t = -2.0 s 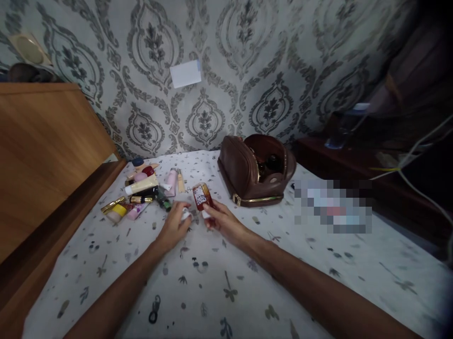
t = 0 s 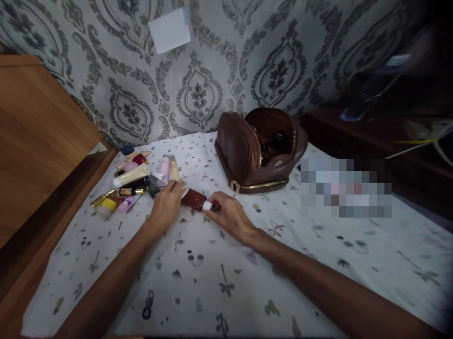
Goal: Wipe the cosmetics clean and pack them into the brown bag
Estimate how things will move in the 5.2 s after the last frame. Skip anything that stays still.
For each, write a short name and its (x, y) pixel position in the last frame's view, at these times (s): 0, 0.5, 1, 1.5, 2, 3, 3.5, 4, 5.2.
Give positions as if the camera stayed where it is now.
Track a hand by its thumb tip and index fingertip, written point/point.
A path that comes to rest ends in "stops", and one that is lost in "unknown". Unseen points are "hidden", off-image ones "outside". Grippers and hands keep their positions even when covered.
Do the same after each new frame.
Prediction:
small red-brown bottle with white cap: (197, 201) (197, 200) (196, 198) (194, 203) (192, 211) (195, 203) stops
crumpled white wipe: (183, 191) (189, 205) (196, 207) (176, 199) (181, 201) (181, 202) (182, 203) (190, 209) (182, 204)
left hand: (182, 190)/(188, 187) (189, 203)/(188, 202) (199, 213)/(201, 208) (176, 196)/(180, 190) (179, 199)/(184, 191) (178, 200)/(186, 192) (180, 200)/(185, 195) (189, 207)/(196, 199) (179, 201)/(186, 195)
right hand: (207, 209)/(209, 208) (206, 209)/(208, 207) (208, 209)/(208, 205) (207, 200)/(208, 203) (202, 208)/(200, 200) (203, 208)/(203, 198) stops

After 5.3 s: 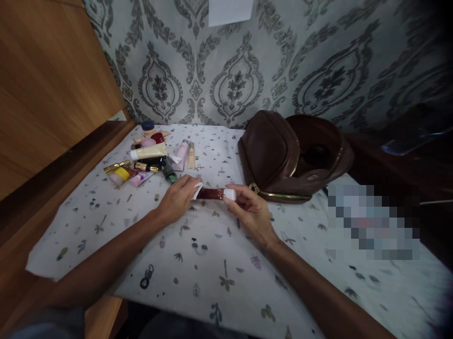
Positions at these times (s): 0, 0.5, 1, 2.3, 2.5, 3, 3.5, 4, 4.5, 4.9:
small red-brown bottle with white cap: (214, 194) (221, 197) (216, 193) (220, 194) (220, 197) (221, 194) (217, 196) (222, 195) (235, 191) (227, 185)
crumpled white wipe: (197, 191) (216, 203) (204, 192) (208, 200) (209, 201) (210, 200) (202, 200) (213, 204) (231, 199) (216, 190)
left hand: (195, 187)/(203, 183) (213, 203)/(225, 190) (203, 192)/(211, 180) (209, 200)/(217, 189) (210, 202)/(220, 192) (205, 200)/(215, 185) (193, 201)/(212, 186) (220, 215)/(224, 182) (231, 202)/(243, 187) (214, 190)/(223, 182)
right hand: (225, 198)/(224, 189) (222, 201)/(224, 196) (223, 200)/(222, 189) (227, 195)/(226, 187) (225, 199)/(227, 193) (232, 191)/(237, 195) (227, 196)/(225, 192) (232, 192)/(237, 195) (235, 190)/(240, 195) (236, 188)/(235, 182)

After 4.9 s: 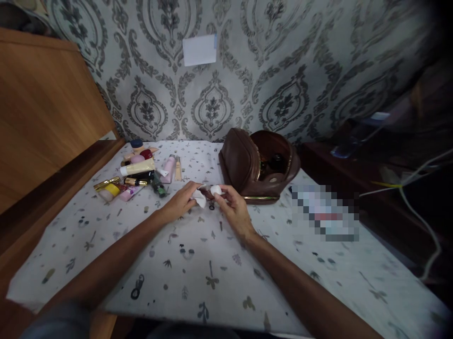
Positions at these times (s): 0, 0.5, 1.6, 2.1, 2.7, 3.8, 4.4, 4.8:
small red-brown bottle with white cap: (208, 192) (207, 199) (288, 146) (282, 163) hidden hidden hidden hidden
left hand: (198, 198)/(205, 190) (197, 201)/(205, 194) (194, 206)/(202, 205) stops
right hand: (215, 194)/(214, 189) (215, 195)/(212, 188) (293, 140)/(290, 136) (287, 163)/(279, 171) (279, 171)/(278, 175) (272, 185)/(267, 184) (273, 185)/(279, 185) (274, 184)/(280, 185)

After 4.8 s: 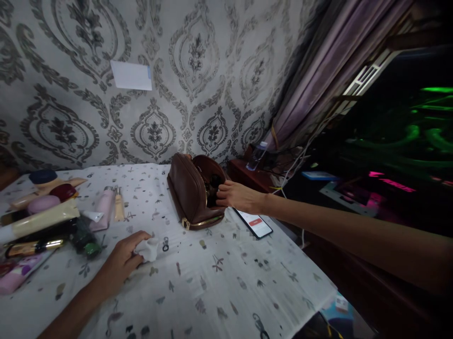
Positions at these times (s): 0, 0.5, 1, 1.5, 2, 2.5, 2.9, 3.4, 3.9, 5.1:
crumpled white wipe: (147, 250) (147, 250) (148, 250) (147, 249) (149, 249) (145, 247) (130, 251) outside (16, 225) (121, 276)
cream-yellow tube with white cap: (41, 221) (41, 221) (41, 221) (41, 221) (41, 221) (41, 221) (41, 221) (41, 221) (46, 216) (136, 262)
left hand: (140, 255)/(152, 248) (139, 256)/(153, 245) (140, 255)/(153, 245) (140, 255)/(152, 245) (142, 255)/(152, 246) (140, 252)/(152, 243) (117, 258)/(139, 241) outside/(0, 207) (34, 230)/(39, 211) (122, 284)/(133, 252)
right hand: (218, 205)/(222, 206) (222, 204)/(226, 206) (228, 200)/(221, 197) (223, 203)/(212, 199) (220, 232)/(206, 220) (187, 251)/(174, 245) (142, 261)/(133, 256) (141, 264)/(135, 266) (141, 264)/(134, 268) (148, 269)/(142, 245)

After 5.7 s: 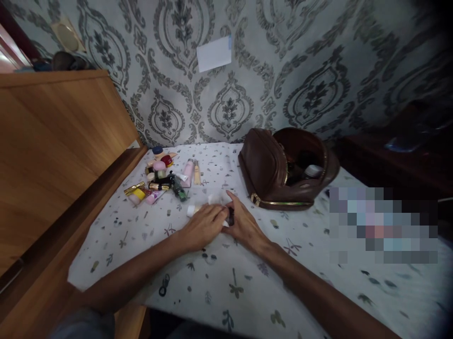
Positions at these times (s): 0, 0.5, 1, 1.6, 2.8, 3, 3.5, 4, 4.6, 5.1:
crumpled white wipe: (225, 220) (195, 223) (195, 226) (203, 203) (210, 221) (208, 216) (216, 227) stops
cream-yellow tube with white cap: (205, 208) (210, 216) (211, 212) (208, 207) (227, 206) (246, 196) (335, 137) (328, 137) (306, 164) (306, 173)
left hand: (222, 221)/(230, 213) (190, 221)/(204, 206) (196, 220)/(206, 208) (217, 205)/(209, 199) (210, 212)/(220, 201) (214, 209)/(212, 214) (218, 219)/(221, 224) (218, 219)/(223, 221) stops
right hand: (221, 224)/(225, 191) (219, 225)/(215, 201) (218, 215)/(215, 212) (216, 218)/(220, 200) (233, 208)/(233, 201) (269, 192)/(265, 186) (354, 131)/(378, 119) (344, 129)/(361, 120) (308, 166)/(317, 159) (308, 179)/(309, 172)

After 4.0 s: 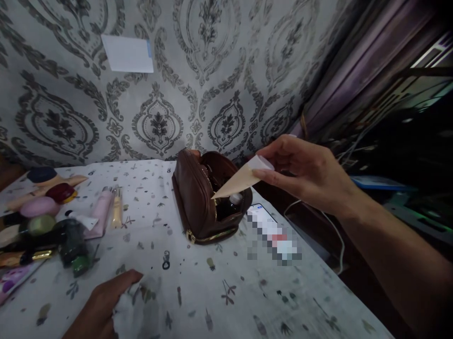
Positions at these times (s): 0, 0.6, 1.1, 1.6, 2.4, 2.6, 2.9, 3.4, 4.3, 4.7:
crumpled white wipe: (131, 312) (130, 312) (129, 308) (129, 306) (130, 308) (130, 308) (129, 303) (110, 275) (52, 256) outside
cream-yellow tube with white cap: (243, 179) (228, 199) (228, 204) stops
left hand: (136, 298)/(144, 294) (136, 297)/(144, 291) (136, 296)/(144, 285) (138, 294)/(144, 285) (138, 293)/(146, 288) (136, 292)/(140, 298) (131, 298)/(140, 294) (113, 297)/(130, 255) (60, 249)/(69, 244) outside
right hand: (255, 174)/(264, 164) (229, 201)/(235, 194) (230, 211)/(231, 204) (230, 207)/(225, 199) (234, 197)/(228, 189) (228, 216)/(237, 229) (157, 310)/(184, 316) (102, 286)/(117, 280) (103, 292)/(117, 277) (101, 295)/(115, 284)

